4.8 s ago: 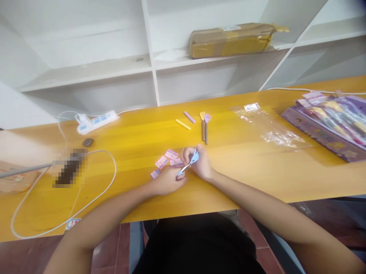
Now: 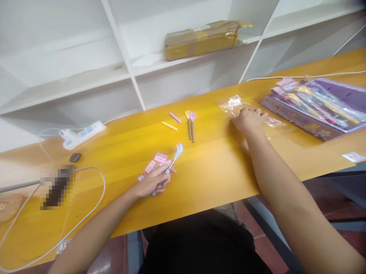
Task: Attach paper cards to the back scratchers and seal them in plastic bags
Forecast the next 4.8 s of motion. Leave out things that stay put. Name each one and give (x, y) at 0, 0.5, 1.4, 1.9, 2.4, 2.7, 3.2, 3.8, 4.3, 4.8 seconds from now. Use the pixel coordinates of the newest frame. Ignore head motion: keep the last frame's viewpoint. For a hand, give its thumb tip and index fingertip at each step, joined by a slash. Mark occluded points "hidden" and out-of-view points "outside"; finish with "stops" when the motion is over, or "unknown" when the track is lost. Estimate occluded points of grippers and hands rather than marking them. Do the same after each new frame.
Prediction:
blue telescopic back scratcher: (170, 167) (170, 168) (168, 169) (166, 171) (166, 169) (166, 168) (177, 144) (168, 164) (171, 162) (171, 162)
clear plastic bag: (250, 118) (251, 116) (242, 91) (162, 144) (153, 157) (160, 158) (134, 150) (116, 144) (118, 145) (119, 145)
left hand: (170, 174)/(173, 174) (170, 173)/(167, 171) (172, 174)/(166, 171) (164, 169)/(171, 171) (171, 175)/(172, 181) (172, 177)/(172, 183) (164, 169)/(166, 174) (142, 152)/(143, 156) (142, 153)/(144, 157) (149, 156)/(150, 157)
right hand: (234, 117)/(242, 114) (242, 112)/(255, 111) (246, 99)/(244, 98) (171, 143)/(175, 143) (171, 149)/(178, 167) (165, 160)/(172, 167) (180, 136)/(180, 141) (169, 169)/(174, 167) (168, 164)/(174, 164) (168, 165)/(173, 165)

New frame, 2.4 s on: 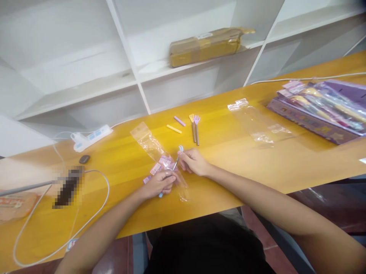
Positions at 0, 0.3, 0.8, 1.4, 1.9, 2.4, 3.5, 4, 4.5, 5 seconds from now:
blue telescopic back scratcher: (172, 170) (172, 170) (183, 146) (174, 166) (176, 164) (177, 164) (166, 159) (154, 155) (155, 156) (150, 161)
clear plastic bag: (160, 158) (166, 159) (142, 152) (125, 145) (127, 146) (128, 147) (124, 152) (122, 149) (131, 149) (138, 159)
left hand: (176, 176)/(177, 183) (178, 179)/(177, 185) (170, 171)/(171, 176) (148, 153)/(149, 157) (149, 154)/(150, 158) (155, 158)/(156, 159) (158, 159)/(159, 162) (151, 155)/(152, 157) (152, 155)/(153, 160) (165, 166)/(166, 166)
right hand: (176, 151)/(184, 169) (171, 162)/(178, 170) (186, 139)/(185, 144) (174, 171)/(180, 169) (173, 166)/(179, 166) (174, 166)/(179, 167) (173, 163)/(180, 169) (175, 162)/(177, 165) (175, 169)/(177, 169) (174, 169)/(181, 172)

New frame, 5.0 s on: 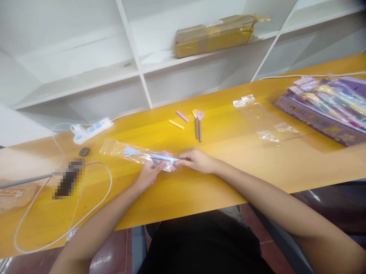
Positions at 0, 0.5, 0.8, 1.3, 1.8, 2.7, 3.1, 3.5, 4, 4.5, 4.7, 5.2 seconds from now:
blue telescopic back scratcher: (150, 155) (155, 156) (155, 154) (151, 153) (154, 154) (155, 156) (158, 160) (160, 160) (161, 162) (178, 183) (180, 189) (184, 200)
clear plastic bag: (139, 154) (150, 155) (152, 153) (148, 152) (150, 151) (149, 153) (152, 155) (153, 155) (155, 156) (176, 174) (178, 183) (183, 195)
left hand: (166, 161)/(167, 161) (169, 163)/(169, 165) (169, 164)/(169, 166) (165, 160)/(164, 162) (167, 164)/(169, 166) (173, 174)/(174, 168) (176, 179)/(177, 176) (176, 180)/(179, 177) (177, 182)/(181, 180) (179, 210)/(183, 207) (179, 211)/(180, 210) (173, 173)/(176, 170)
right hand: (175, 164)/(181, 168) (177, 176)/(180, 174) (176, 179)/(178, 172) (176, 178)/(172, 178) (173, 170)/(175, 168) (174, 167)/(171, 160) (173, 174)/(168, 161) (174, 174)/(163, 162) (175, 174)/(163, 162) (181, 158)/(173, 159) (179, 163)/(170, 160) (178, 177)/(173, 176)

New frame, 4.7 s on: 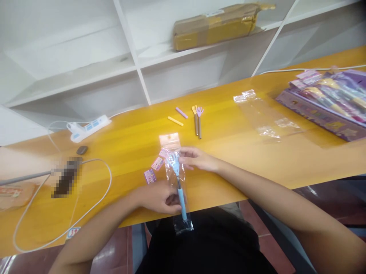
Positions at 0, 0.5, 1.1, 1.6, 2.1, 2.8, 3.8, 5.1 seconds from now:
blue telescopic back scratcher: (179, 186) (183, 198) (184, 212) stops
clear plastic bag: (177, 181) (182, 193) (183, 207) (183, 207) (183, 207) (182, 207) (183, 204) (184, 205)
pink paper card: hidden hidden (174, 162) (173, 164) (178, 166) (172, 170) (175, 148) (175, 157)
left hand: (179, 208)/(179, 208) (172, 171)/(175, 168) (169, 165)/(169, 163) (165, 159)/(165, 160) (162, 158)/(164, 159) (162, 158)/(165, 160) (166, 165)/(172, 159) (161, 164)/(172, 156)
right hand: (178, 160)/(168, 158) (177, 175)/(172, 174) (176, 156)/(175, 156) (178, 168)/(177, 160) (181, 167)/(181, 162) (177, 170)/(180, 169) (179, 148)/(177, 153) (178, 155)/(174, 150)

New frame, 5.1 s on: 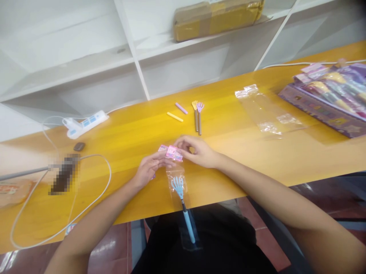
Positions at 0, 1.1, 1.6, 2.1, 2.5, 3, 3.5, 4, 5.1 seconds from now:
pink paper card: (174, 154) (175, 159) (175, 164) (176, 163) (176, 165) (174, 166) (173, 168) (173, 168) (176, 167)
left hand: (160, 161)/(171, 153) (160, 161)/(171, 150) (160, 161)/(171, 151) (163, 162)/(172, 151) (167, 162)/(172, 153) (169, 163)/(172, 159) (170, 163)/(170, 160) (170, 161)/(172, 160) (174, 171)/(170, 163)
right hand: (178, 151)/(173, 147) (179, 152)/(174, 153) (179, 156)/(174, 159) (177, 153)/(172, 145) (177, 157)/(178, 159) (176, 155)/(177, 159) (175, 161)/(178, 159) (174, 165)/(179, 161) (176, 174)/(177, 163)

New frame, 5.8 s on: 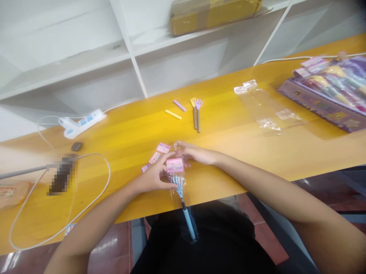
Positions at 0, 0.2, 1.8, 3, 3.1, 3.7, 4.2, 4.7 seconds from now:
clear plastic bag: (182, 199) (183, 199) outside stops
pink paper card: (174, 165) (175, 164) (339, 54) (339, 54) (339, 54) hidden hidden hidden
purple-headed back scratcher: (198, 116) (198, 116) (198, 116) (177, 111) (176, 111) (185, 136) (184, 134) (187, 135)
purple handle sleeve: (180, 105) (180, 105) (180, 105) (180, 105) (180, 105) (156, 147) (158, 154) (157, 158)
left hand: (177, 188)/(178, 154) (177, 186)/(179, 154) (161, 158)/(165, 159) (158, 157)/(162, 157) (156, 155)/(161, 155) (154, 151)/(160, 152) (163, 157)/(161, 167) (164, 157)/(163, 165)
right hand: (176, 155)/(176, 152) (175, 147)/(175, 151) (230, 93)/(232, 99) unknown

